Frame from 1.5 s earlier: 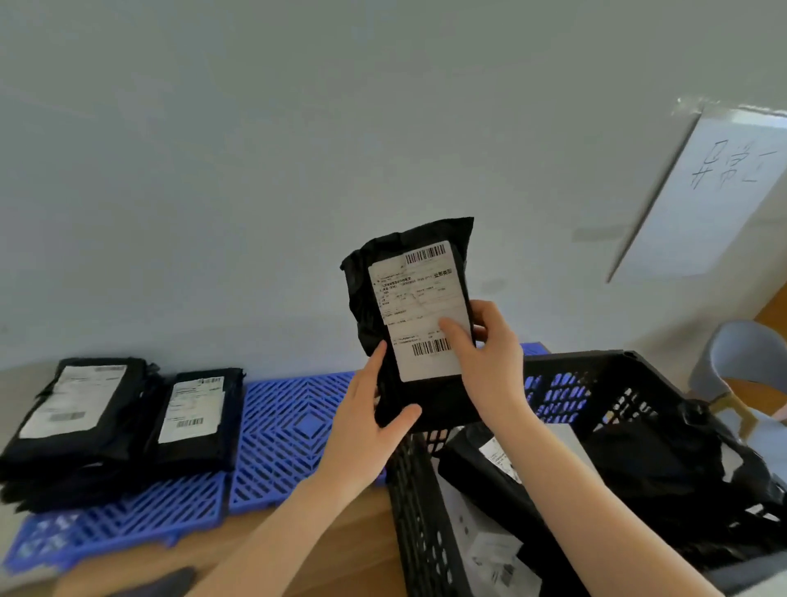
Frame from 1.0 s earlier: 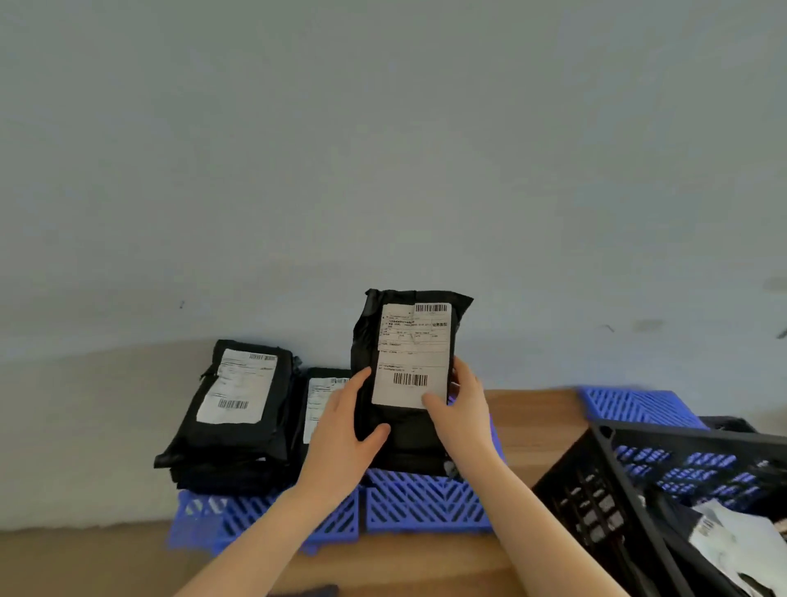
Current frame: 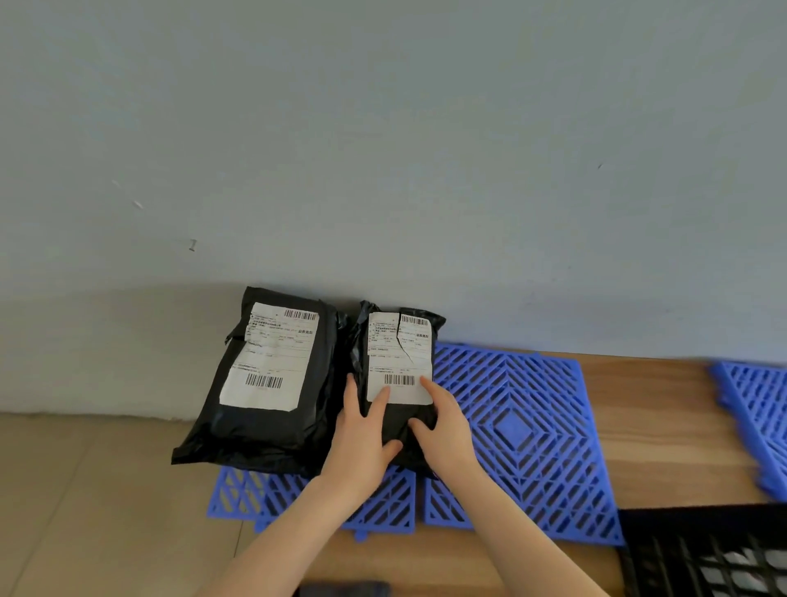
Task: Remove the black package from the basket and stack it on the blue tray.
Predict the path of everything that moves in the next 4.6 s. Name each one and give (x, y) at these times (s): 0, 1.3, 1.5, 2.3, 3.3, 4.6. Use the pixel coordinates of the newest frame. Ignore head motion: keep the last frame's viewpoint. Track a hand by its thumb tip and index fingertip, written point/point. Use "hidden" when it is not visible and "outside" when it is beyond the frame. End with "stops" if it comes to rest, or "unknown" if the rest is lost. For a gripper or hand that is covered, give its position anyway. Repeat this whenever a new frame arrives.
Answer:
black package with torn label: outside outside outside outside (496, 475) (225, 359)
left hand: (397, 434)/(382, 379) outside outside outside (481, 581)/(465, 483) (233, 399)/(232, 354)
right hand: (415, 420)/(424, 379) outside outside outside (489, 543)/(522, 455) (252, 387)/(288, 336)

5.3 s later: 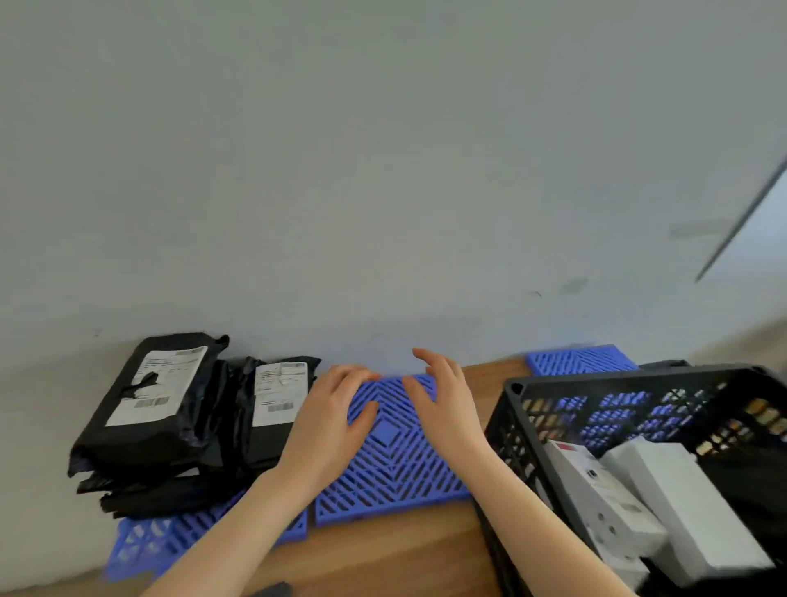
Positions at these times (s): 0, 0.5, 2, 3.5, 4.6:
crumpled black package with white label: (753, 486) (753, 486) (693, 438) (298, 477) (285, 399)
left hand: (374, 401)/(379, 377) (737, 497)/(747, 461) outside/(774, 378) (220, 396)/(232, 349) (287, 434)/(272, 394)
right hand: (406, 373)/(413, 345) (785, 469)/outside (759, 455)/(771, 406) (303, 443)/(282, 403) (297, 420)/(296, 387)

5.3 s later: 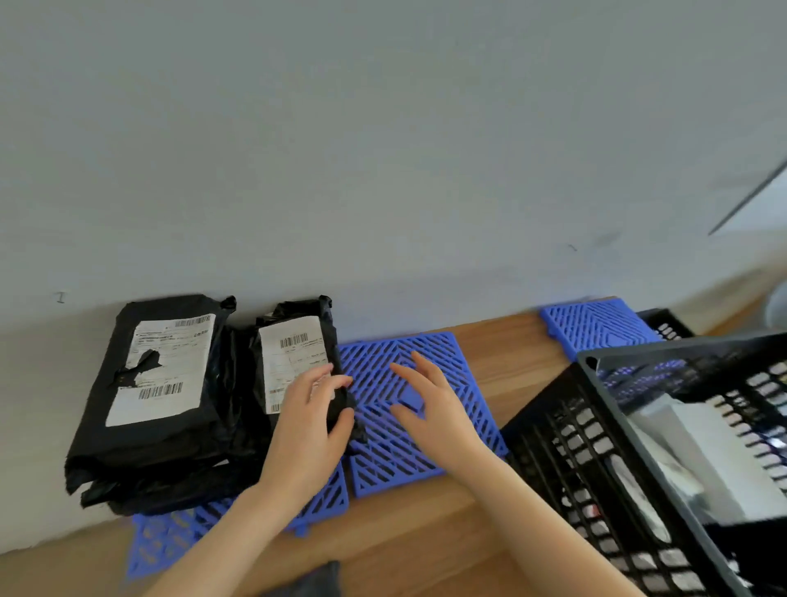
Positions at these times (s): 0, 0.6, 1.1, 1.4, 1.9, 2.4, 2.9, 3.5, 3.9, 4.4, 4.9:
black package with white label: outside outside outside outside outside outside (761, 423) (552, 453) (419, 451) (324, 391) (300, 361)
left hand: (350, 408)/(349, 376) (713, 492)/(736, 460) outside outside outside outside outside outside/(628, 520) outside/(448, 523) (345, 474)/(313, 407) (302, 410)/(284, 358)
right hand: (391, 400)/(388, 358) (779, 507)/(761, 473) outside outside outside outside outside (650, 475)/(663, 396) (485, 490)/(500, 402) (379, 435)/(381, 365) (329, 387)/(326, 346)

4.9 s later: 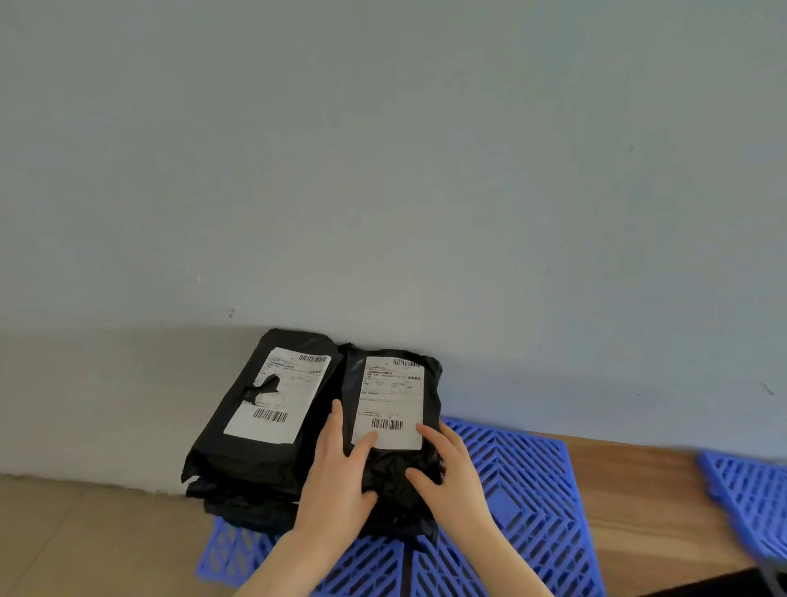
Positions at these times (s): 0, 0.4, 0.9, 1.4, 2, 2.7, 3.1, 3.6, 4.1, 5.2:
black package with overhanging label: outside outside outside outside outside outside outside outside outside (395, 409)
left hand: (376, 479)/(374, 419) (375, 478)/(375, 417) (539, 537)/(549, 496) outside outside outside outside unknown
right hand: (408, 467)/(417, 421) (393, 464)/(406, 422) (579, 509)/(578, 467) unknown

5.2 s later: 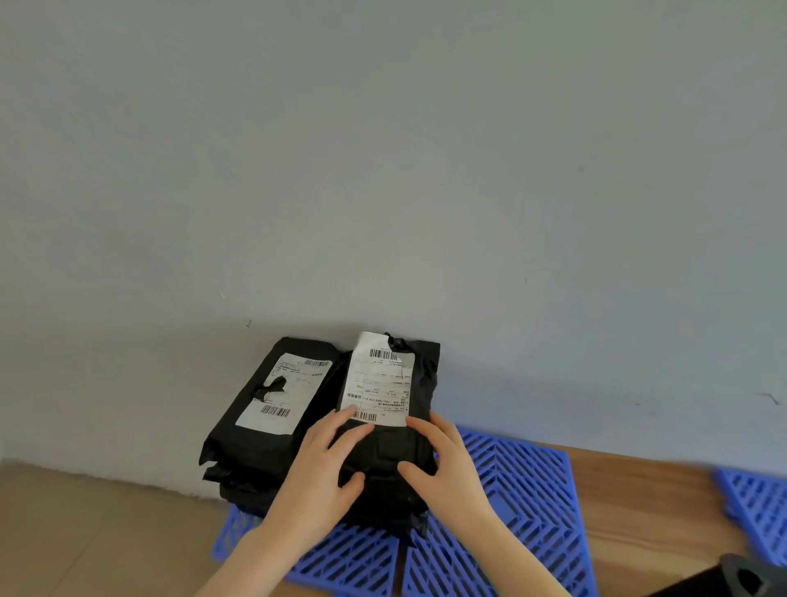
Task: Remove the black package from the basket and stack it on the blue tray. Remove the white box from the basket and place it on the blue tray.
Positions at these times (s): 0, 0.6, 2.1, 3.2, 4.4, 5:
white box with barcode label: hidden hidden outside outside (482, 501) (472, 481)
left hand: (365, 471)/(375, 420) (375, 477)/(381, 421) outside outside (476, 545)/(475, 494) (478, 558)/(472, 500)
right hand: (399, 460)/(405, 414) (389, 451)/(400, 413) outside outside (483, 530)/(505, 493) (484, 526)/(500, 491)

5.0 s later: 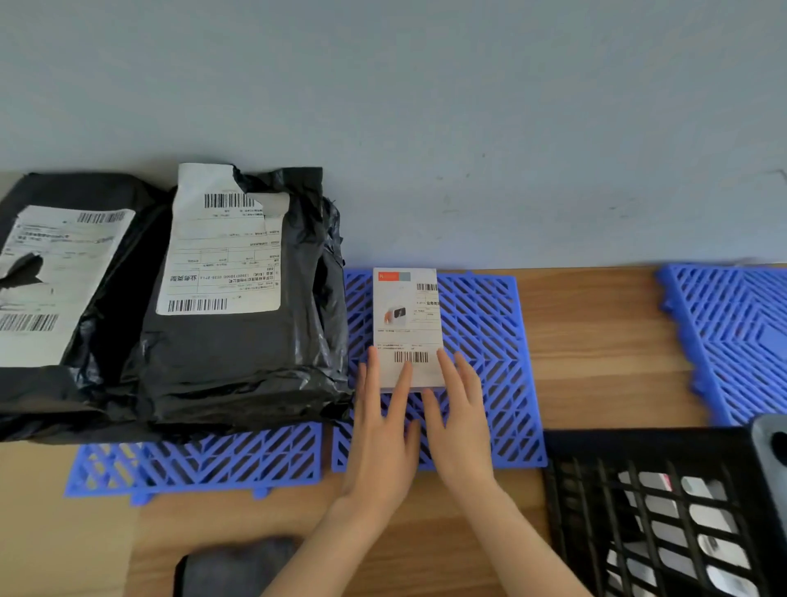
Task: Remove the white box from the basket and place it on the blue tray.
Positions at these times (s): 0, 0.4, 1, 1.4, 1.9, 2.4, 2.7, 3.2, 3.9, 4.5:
white box with barcode label: (407, 327) (402, 313) (379, 300) stops
white power bank box with hang tab: (691, 577) (691, 577) (691, 577) (691, 577) (694, 543) (754, 563) outside outside (434, 324) (417, 307)
left hand: (416, 418)/(407, 363) (414, 415)/(398, 358) (711, 510)/(727, 448) outside outside/(778, 566) outside outside unknown
right hand: (423, 389)/(440, 346) (415, 403)/(427, 354) outside outside outside/(752, 529) outside outside outside (467, 376)/(481, 323) (443, 352)/(462, 308)

